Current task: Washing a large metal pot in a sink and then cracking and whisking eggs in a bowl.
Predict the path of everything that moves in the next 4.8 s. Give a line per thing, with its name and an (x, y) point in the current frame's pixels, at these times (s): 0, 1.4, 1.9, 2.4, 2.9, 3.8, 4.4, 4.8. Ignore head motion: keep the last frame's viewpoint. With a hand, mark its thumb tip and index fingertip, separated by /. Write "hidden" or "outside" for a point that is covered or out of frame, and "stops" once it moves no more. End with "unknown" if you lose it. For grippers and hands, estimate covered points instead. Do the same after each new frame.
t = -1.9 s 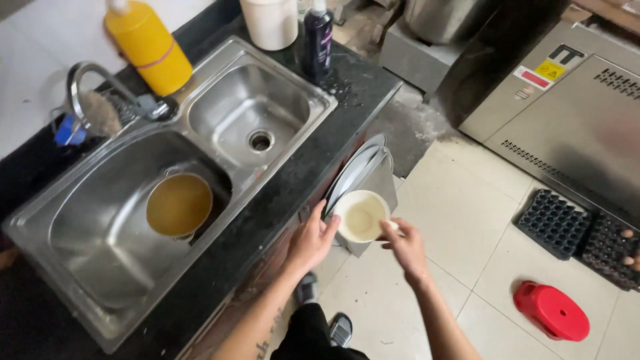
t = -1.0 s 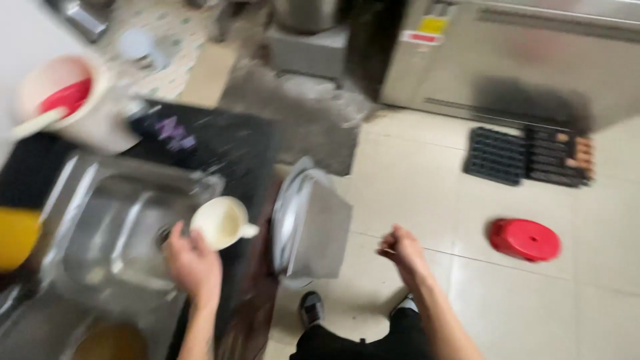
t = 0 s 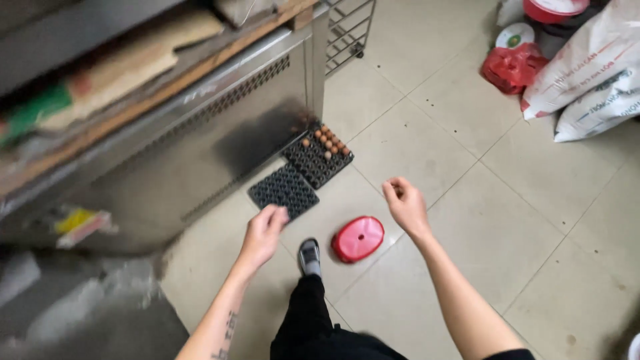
brown egg: (306, 143) (306, 143) (305, 145) (332, 111) (416, 92) outside outside outside
left hand: (286, 210)/(291, 219) (319, 165)/(317, 164) (304, 152)/(302, 144) (328, 123)/(323, 117) (406, 107)/(415, 102) outside outside outside
right hand: (386, 184)/(385, 189) (365, 167)/(363, 171) (361, 154)/(358, 156) (385, 172)/(382, 174) (463, 176)/(454, 178) outside outside outside

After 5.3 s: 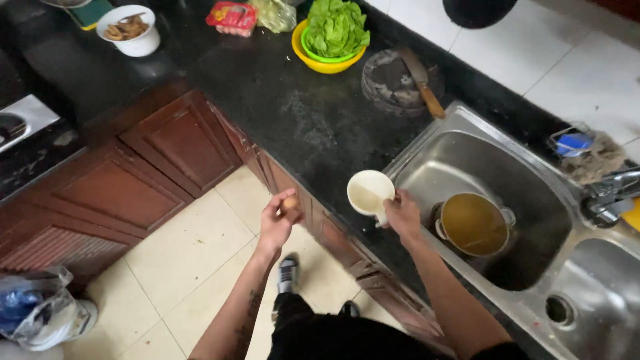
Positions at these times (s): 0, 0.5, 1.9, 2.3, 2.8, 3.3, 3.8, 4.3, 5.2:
cream cup with handle: (371, 193) (355, 169) stops
brown egg: (289, 204) hidden (358, 149) (357, 155) (355, 160) (354, 162) (353, 161) stops
left hand: (298, 209)/(294, 190) (310, 189)/(320, 173) (361, 137)/(368, 147) (361, 162)/(362, 153) (357, 169)/(359, 160) (355, 173)/(359, 162) (354, 170)/(357, 160) (346, 168)/(356, 156) (349, 167)/(366, 146)
right hand: (384, 201)/(393, 193) (372, 177)/(384, 181) (359, 154)/(363, 140) (360, 164)/(363, 149) (359, 170)/(364, 156) (358, 175)/(362, 161) (357, 175)/(361, 161) (360, 174)/(363, 163) (371, 159)/(376, 157)

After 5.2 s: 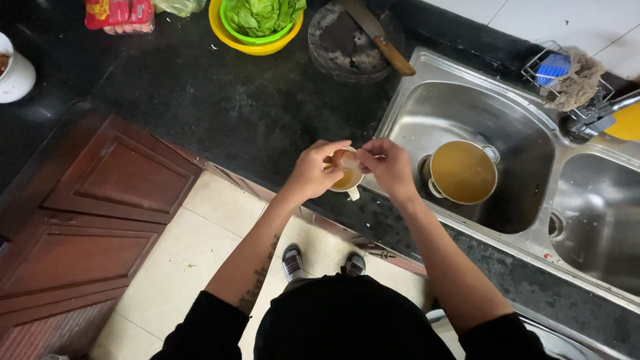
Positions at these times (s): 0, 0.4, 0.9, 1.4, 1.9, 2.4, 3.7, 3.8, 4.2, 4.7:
brown egg: (342, 159) (326, 158) (322, 171) outside outside hidden hidden hidden hidden hidden
left hand: (338, 171)/(350, 143) (339, 161)/(341, 137) (323, 177)/(318, 160) outside outside outside (30, 144)/(48, 155) (39, 131)/(55, 137) (39, 39)/(55, 42) outside
right hand: (358, 153)/(362, 148) (365, 134)/(367, 133) (368, 148)/(365, 151) (221, 215)/(218, 214) (109, 300)/(115, 302) outside (122, 108)/(128, 123) (144, 91)/(147, 107) outside outside

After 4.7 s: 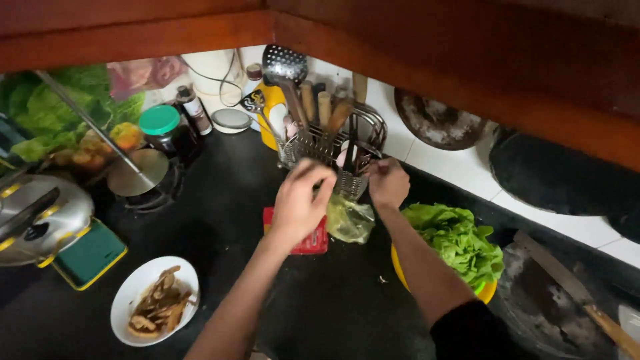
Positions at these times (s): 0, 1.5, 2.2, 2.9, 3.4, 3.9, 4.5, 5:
pair of wooden chopsticks: (368, 149) (350, 242) outside outside outside outside outside outside
left hand: (333, 178)/(333, 182) (346, 205)/(346, 199) outside outside outside outside outside outside
right hand: (377, 166)/(379, 166) (380, 207)/(376, 201) outside outside outside outside outside outside

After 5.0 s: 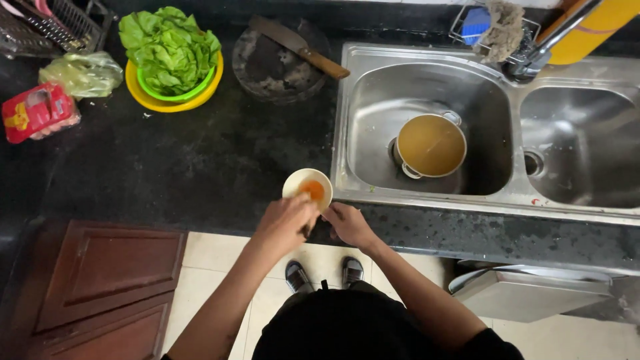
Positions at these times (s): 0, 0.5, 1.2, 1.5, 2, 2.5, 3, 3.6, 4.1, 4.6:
pair of wooden chopsticks: (304, 218) (305, 208) (303, 210) (306, 208) (303, 208) (307, 208) (300, 199) (298, 196) (308, 205) (298, 191)
left hand: (323, 210)/(308, 220) (322, 211)/(309, 223) (319, 202)/(310, 215) (322, 208)/(314, 220) (318, 201)/(316, 210) (318, 209)/(319, 216) (316, 201)/(320, 203) (319, 198)/(320, 204) (317, 202)/(319, 210) (318, 195)/(318, 206)

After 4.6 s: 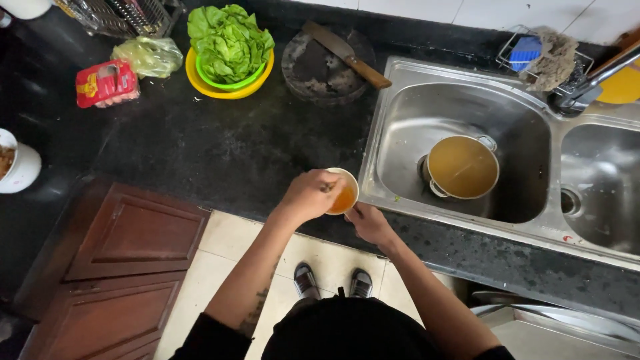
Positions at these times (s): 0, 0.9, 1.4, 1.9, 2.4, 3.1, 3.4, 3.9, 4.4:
pair of wooden chopsticks: (327, 188) (331, 204) (333, 199) (326, 195) (328, 204) (327, 201) (333, 209) (335, 210) (334, 200)
left hand: (346, 194)/(343, 206) (346, 196)/(337, 207) (347, 199)/(345, 209) (346, 203)/(342, 212) (342, 200)/(340, 206) (344, 195)/(344, 200) (341, 206)/(339, 213) (345, 207)/(344, 216) (345, 198)/(346, 205)

